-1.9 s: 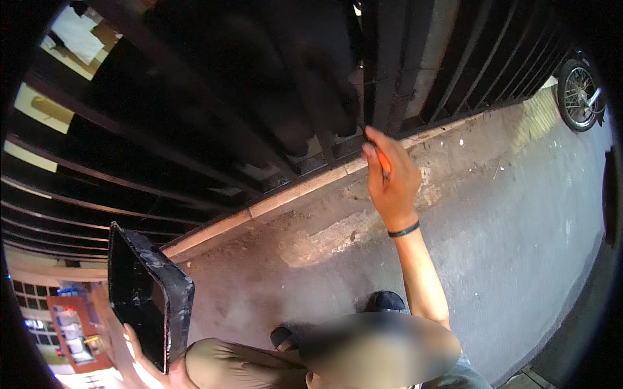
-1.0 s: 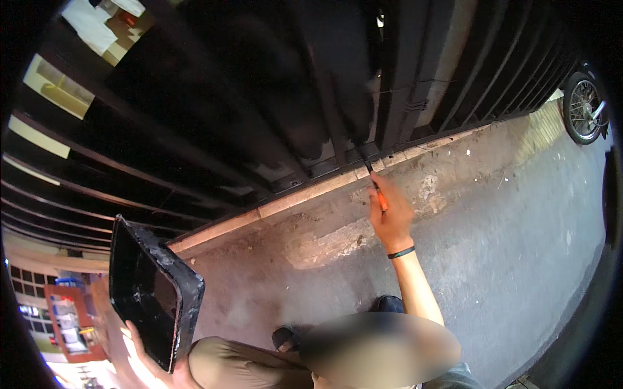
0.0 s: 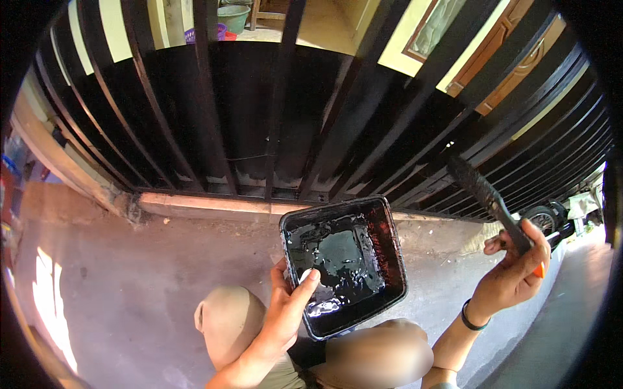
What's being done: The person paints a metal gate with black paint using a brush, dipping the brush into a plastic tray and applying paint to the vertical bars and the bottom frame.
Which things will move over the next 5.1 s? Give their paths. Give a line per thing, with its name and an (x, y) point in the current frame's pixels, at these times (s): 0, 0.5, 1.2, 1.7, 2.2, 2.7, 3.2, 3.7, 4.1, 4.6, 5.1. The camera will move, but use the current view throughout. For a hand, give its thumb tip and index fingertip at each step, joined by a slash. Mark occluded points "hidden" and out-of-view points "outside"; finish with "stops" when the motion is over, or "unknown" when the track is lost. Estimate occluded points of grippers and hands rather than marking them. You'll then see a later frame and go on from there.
black plastic paint tray: (343, 265) (316, 251) (313, 251) (322, 252) (305, 246) (302, 242) (208, 240) (210, 238) (207, 238) (209, 244) (209, 244)
paintbrush with orange-tipped handle: (500, 212) (397, 228) (408, 255) (412, 268) (404, 263) (445, 235) (402, 217) (401, 195) (401, 193) (397, 203) (394, 208)
left hand: (312, 273)/(297, 261) (295, 266)/(274, 251) (284, 265)/(278, 252) (279, 263)/(284, 250) (260, 257)/(268, 244) (286, 283)/(246, 248) (215, 305)/(159, 269) (214, 295)/(151, 251) (209, 293)/(148, 250) (205, 297)/(147, 254) (205, 298)/(149, 256)
right hand: (543, 255)/(524, 224) (419, 201)/(413, 216) (436, 239)/(424, 249) (453, 267)/(434, 267) (442, 263)/(421, 260) (469, 255)/(454, 242) (403, 223)/(406, 215) (393, 206)/(399, 198) (394, 200)/(402, 195) (390, 216)/(390, 205) (390, 212)/(393, 202)

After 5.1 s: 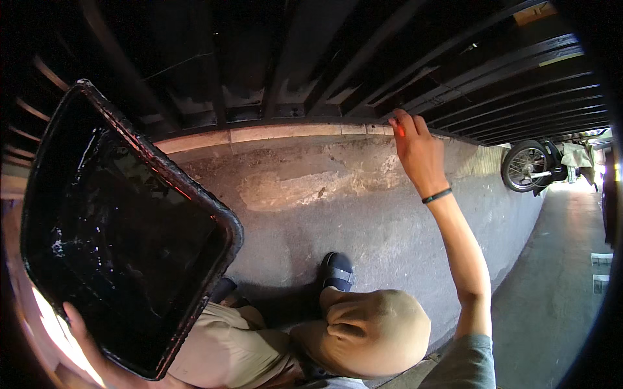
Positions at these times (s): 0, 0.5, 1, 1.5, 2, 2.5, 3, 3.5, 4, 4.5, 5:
black plastic paint tray: (127, 233) (124, 230) (120, 224) (125, 225) (117, 223) (120, 219) (118, 219) (120, 220) (129, 220) (138, 218) (114, 218)
paintbrush with orange-tipped handle: (399, 121) (417, 138) (411, 147) (409, 146) (413, 146) (407, 145) (395, 146) (399, 152) (409, 146) (451, 142) (456, 137)
left hand: (147, 321)/(57, 297) (150, 321)/(65, 301) (161, 321)/(77, 303) (163, 333)/(82, 319) (155, 328)/(77, 308) (156, 323)/(77, 297) (157, 327)/(72, 298) (160, 333)/(73, 301) (170, 335)/(76, 303) (190, 334)/(88, 299) (163, 320)/(78, 291)
right hand: (394, 125)/(397, 112) (413, 148)/(418, 133) (410, 160)/(416, 149) (399, 158)/(410, 148) (405, 156)/(417, 147) (401, 151)/(409, 143) (390, 159)/(397, 150) (392, 160)/(403, 151) (400, 153)/(410, 144) (441, 146)/(457, 139) (446, 147)/(462, 140)

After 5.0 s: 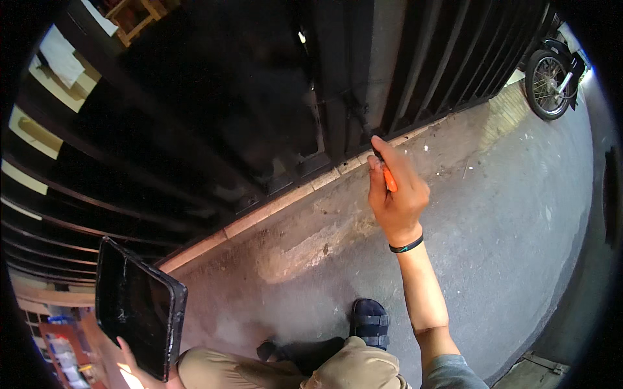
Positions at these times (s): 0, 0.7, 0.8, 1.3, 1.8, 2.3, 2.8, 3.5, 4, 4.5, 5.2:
black plastic paint tray: (139, 305) (147, 301) (149, 299) (152, 291) (150, 295) (149, 300) (148, 305) (147, 307) (168, 305) (202, 304) (182, 308)
paintbrush with orange-tipped handle: (373, 144) (396, 88) (383, 88) (401, 35) (401, 50) (430, 143) (376, 154) (379, 164) (326, 232) (384, 161) (368, 179)
left hand: (171, 358)/(123, 337) (126, 333)/(137, 312) (127, 331)/(139, 311) (130, 324)/(147, 304) (129, 328)/(143, 308) (125, 332)/(137, 313) (126, 340)/(129, 323) (166, 354)/(127, 337) (136, 331)/(149, 319) (170, 324)/(185, 313) (156, 329)/(169, 319)
right hand: (370, 163)/(379, 144) (392, 118)/(402, 97) (386, 118)/(394, 97) (405, 67)/(414, 43) (410, 73)/(414, 53) (437, 159)/(439, 139) (377, 166)/(378, 150) (384, 178)/(384, 166) (354, 227)/(344, 224) (390, 164)/(390, 156) (371, 187)/(374, 177)

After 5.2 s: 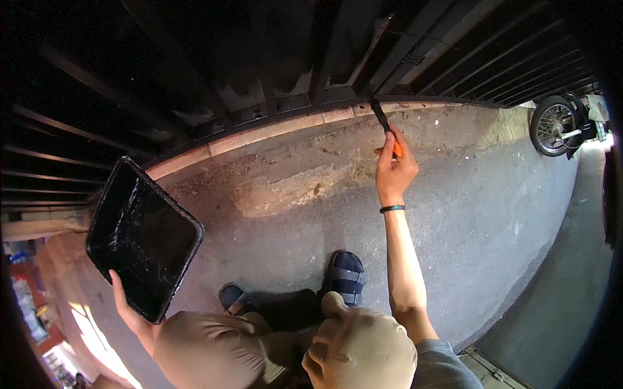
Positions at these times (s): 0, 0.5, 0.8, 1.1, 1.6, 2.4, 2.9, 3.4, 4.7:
black plastic paint tray: (143, 239) (142, 238) (112, 250) (73, 267) (164, 270) (162, 245) (145, 254) (117, 279) (96, 253)
paintbrush with orange-tipped handle: (386, 127) (390, 153) (422, 150) (520, 110) (177, 342) (201, 287) outside outside (99, 28)
left hand: (110, 269)/(125, 255) (110, 270)/(124, 253) (82, 293)/(91, 269) (52, 325)/(51, 294) (134, 288)/(147, 261) (130, 280)/(143, 253) (101, 306)/(122, 271) (86, 314)/(100, 282) (76, 298)/(85, 271)
right hand: (389, 137)/(392, 128) (404, 158)/(402, 150) (490, 166)/(457, 148) unknown

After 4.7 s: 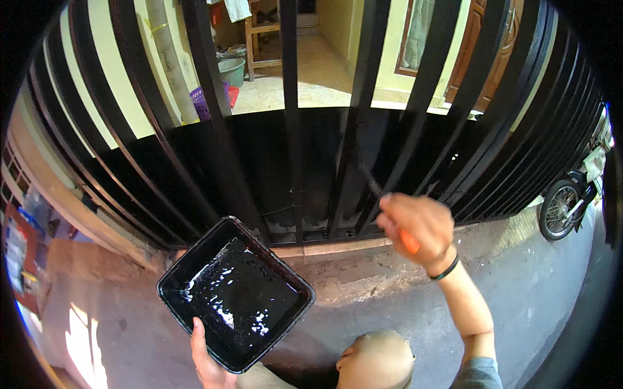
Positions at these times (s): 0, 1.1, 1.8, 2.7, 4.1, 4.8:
black plastic paint tray: (237, 294) (235, 290) (239, 282) (239, 279) (230, 292) (220, 299)
paintbrush with orange-tipped handle: (382, 197) (416, 148) (448, 65) hidden (397, 149) (367, 223)
left hand: (194, 319)/(208, 303) (198, 314)/(213, 297) (205, 303)/(218, 290) (206, 313)/(218, 296) (187, 320)/(206, 300) (185, 331)/(188, 312)
right hand: (381, 214)/(388, 201) (419, 153)/(428, 144) (450, 83)/(459, 64) unknown

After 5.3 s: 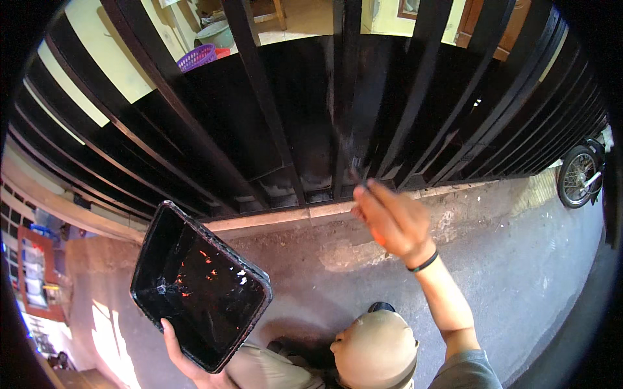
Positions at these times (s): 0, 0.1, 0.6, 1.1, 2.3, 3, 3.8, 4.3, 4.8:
black plastic paint tray: (200, 286) (197, 287) (187, 284) (187, 286) (200, 285) (213, 274) (214, 266) (212, 262) (217, 259)
paintbrush with orange-tipped handle: (360, 183) (357, 212) (413, 122) (416, 107) (372, 151) outside hidden hidden hidden
left hand: (162, 324)/(172, 301) (166, 327)/(170, 304) (156, 320)/(164, 298) (157, 323)/(165, 301) (163, 318)/(178, 295) (182, 301)/(200, 283) (183, 295)/(202, 278) (185, 293)/(197, 273) (194, 295)/(202, 274)
right hand: (358, 209)/(360, 191) (357, 227)/(355, 214) (413, 140)/(418, 121) (405, 110)/(417, 94) (373, 190)/(370, 172) (422, 15)/outside unknown

